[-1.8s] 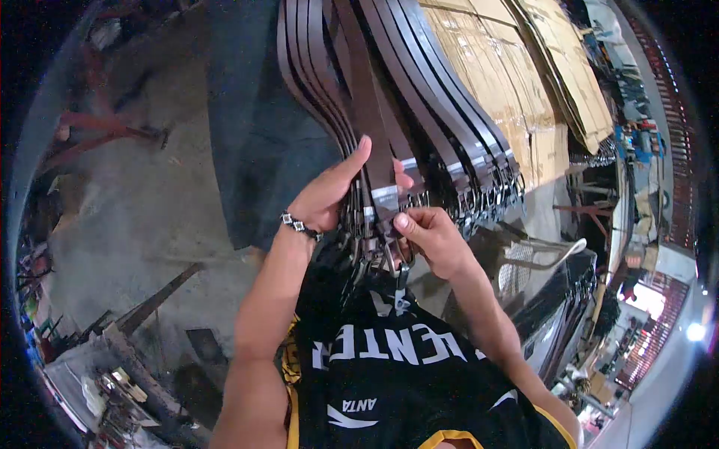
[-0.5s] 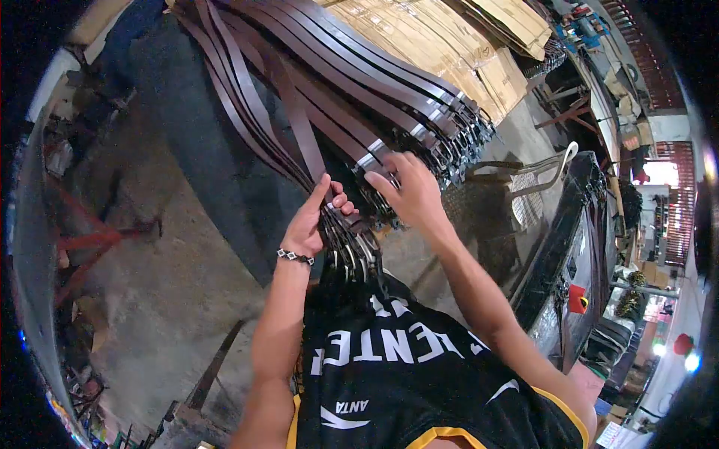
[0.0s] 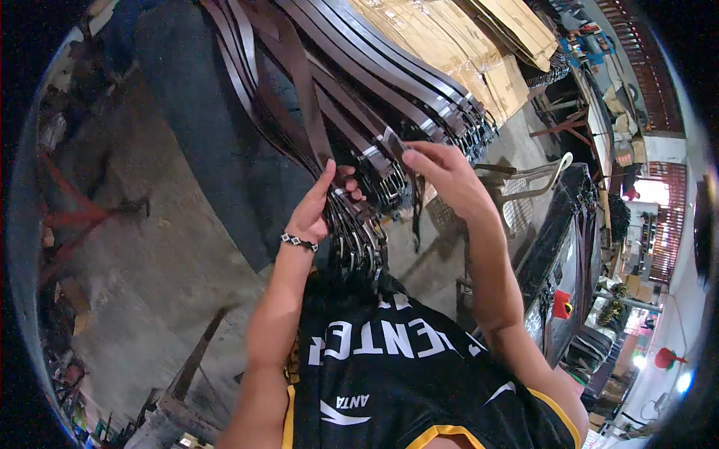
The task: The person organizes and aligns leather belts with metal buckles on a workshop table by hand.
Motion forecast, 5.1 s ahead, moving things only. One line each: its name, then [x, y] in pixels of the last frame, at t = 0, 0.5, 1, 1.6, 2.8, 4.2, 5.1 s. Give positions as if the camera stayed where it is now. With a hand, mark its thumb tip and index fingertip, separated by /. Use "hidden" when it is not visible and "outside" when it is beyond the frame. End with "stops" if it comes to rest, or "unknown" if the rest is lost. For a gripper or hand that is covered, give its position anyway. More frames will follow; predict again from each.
bundle of brown leather belts: [283, 118] [288, 121] [294, 118] [288, 120] [289, 126] [311, 91] [299, 87]
left hand: [327, 163]/[351, 171] [340, 150]/[371, 159] [336, 160]/[356, 170] [335, 171]/[354, 173] [343, 168]/[356, 170] [347, 167]/[370, 161] [345, 172]/[358, 169]
right hand: [403, 160]/[401, 154] [384, 238]/[392, 210] [368, 245]/[383, 213] [391, 151]/[401, 133] [387, 163]/[395, 162] [381, 238]/[392, 201] [400, 139]/[409, 134]

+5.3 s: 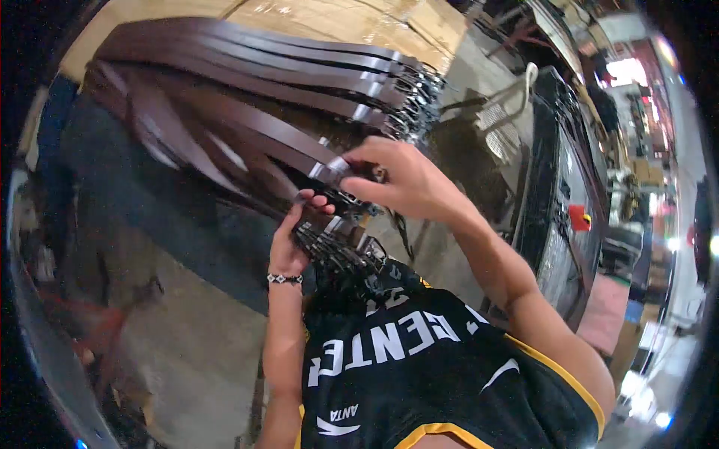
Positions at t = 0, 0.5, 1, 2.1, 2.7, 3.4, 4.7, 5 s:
bundle of brown leather belts: [208, 163] [228, 184] [209, 176] [169, 156] [163, 111] [254, 114] [475, 427] [561, 343]
left hand: [294, 204]/[310, 193] [299, 196]/[320, 181] [287, 194]/[309, 188] [306, 279]/[266, 266] [317, 349]/[287, 350] [553, 289]/[529, 307] outside [574, 362]/[560, 368]
right hand: [349, 186]/[349, 157] [343, 242]/[342, 205] [321, 191]/[318, 161] [245, 271]/[233, 280] [206, 280]/[97, 279] [151, 56]/[125, 79] [425, 359]/[404, 359] [558, 339]/[569, 353]

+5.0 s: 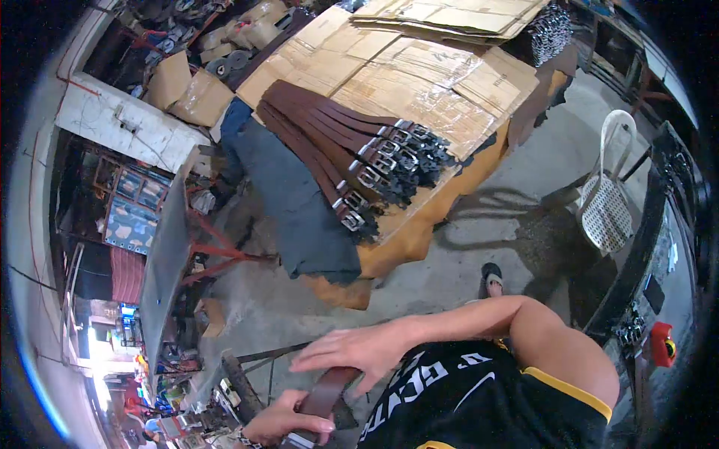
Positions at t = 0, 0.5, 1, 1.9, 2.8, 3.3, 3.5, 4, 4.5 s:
bundle of brown leather belts: [335, 384] [448, 318] [460, 272] [495, 252] [476, 252] [485, 265] [477, 273] [475, 281] [470, 280]
left hand: [331, 429]/[330, 424] [436, 400]/[396, 395] [454, 331]/[391, 312] [531, 274]/[471, 280] [480, 259]/[471, 248] [475, 297]/[458, 270] [454, 303]/[431, 279] [465, 304]/[448, 278] [452, 314]/[438, 294]
right hand: [355, 394]/[300, 370] [451, 325]/[437, 304] [475, 265]/[474, 243] [485, 277]/[478, 238] [478, 233]/[470, 239] [487, 246]/[479, 253] [484, 257]/[477, 262] [478, 266]/[471, 273] [469, 261]/[464, 267]

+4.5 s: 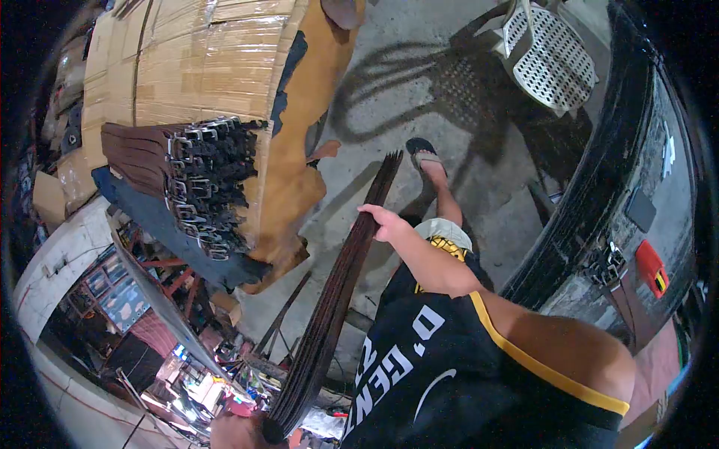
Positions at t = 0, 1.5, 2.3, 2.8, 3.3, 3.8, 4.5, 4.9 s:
bundle of brown leather belts: [335, 297] [79, 221] [99, 124] [126, 129] [123, 128] [117, 126] [119, 128] [128, 126]
left hand: [276, 438]/[259, 432] [298, 332]/[291, 322] [168, 151]/[176, 152] [131, 135]/[139, 135] [114, 129]/[122, 128] [106, 127]/[118, 124] [123, 126]/[135, 116] [142, 123]/[152, 114]

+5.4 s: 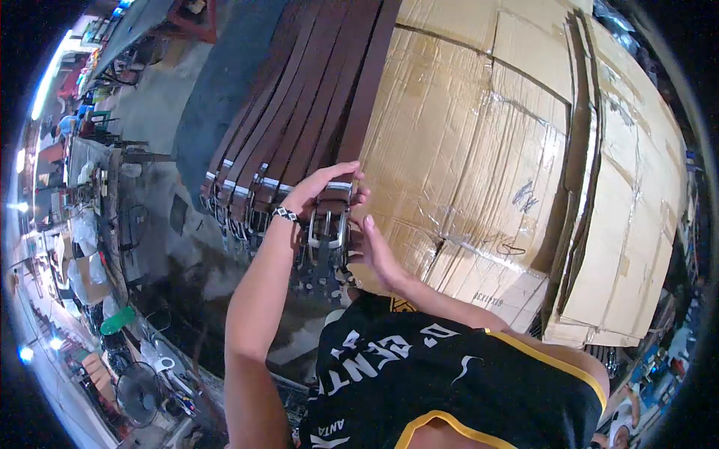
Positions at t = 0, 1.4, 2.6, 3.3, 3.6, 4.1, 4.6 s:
left hand: [353, 163]/[362, 177] [339, 226]/[334, 196] [351, 232]/[346, 195] [352, 229]/[347, 195] [349, 231]/[339, 194] [229, 284]/[212, 263] [213, 299]/[205, 287]
right hand: [366, 220]/[347, 218] [345, 242]/[350, 224] [359, 6]/[399, 15] outside [397, 63]/[405, 64] [351, 184]/[366, 183] [362, 186]/[378, 178]

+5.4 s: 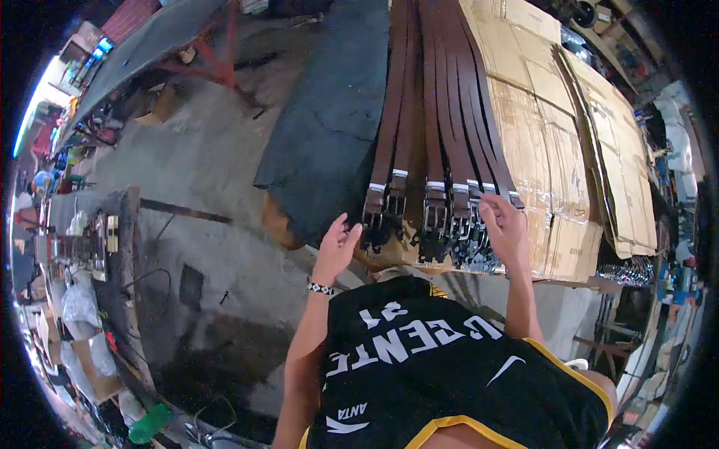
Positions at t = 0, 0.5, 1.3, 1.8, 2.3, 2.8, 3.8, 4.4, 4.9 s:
bundle of brown leather belts: [399, 95] [402, 115] [417, 143] [412, 120] [405, 86] [387, 99] [400, 226] [469, 269] [545, 264]
left hand: [359, 228]/[345, 216] [364, 176]/[360, 195] [380, 190]/[377, 199] [374, 176]/[374, 186] [376, 125]/[370, 145] [336, 166]/[334, 177] [378, 47]/[411, 55] outside/[604, 15] [634, 118]/[638, 126]
right hand: [482, 206]/[484, 199] [370, 182]/[401, 170] [386, 170]/[397, 188] [382, 168]/[388, 182] [393, 121]/[397, 137] [354, 171]/[368, 181] [340, 440]/[399, 382] outside/[469, 446] outside/[504, 434]

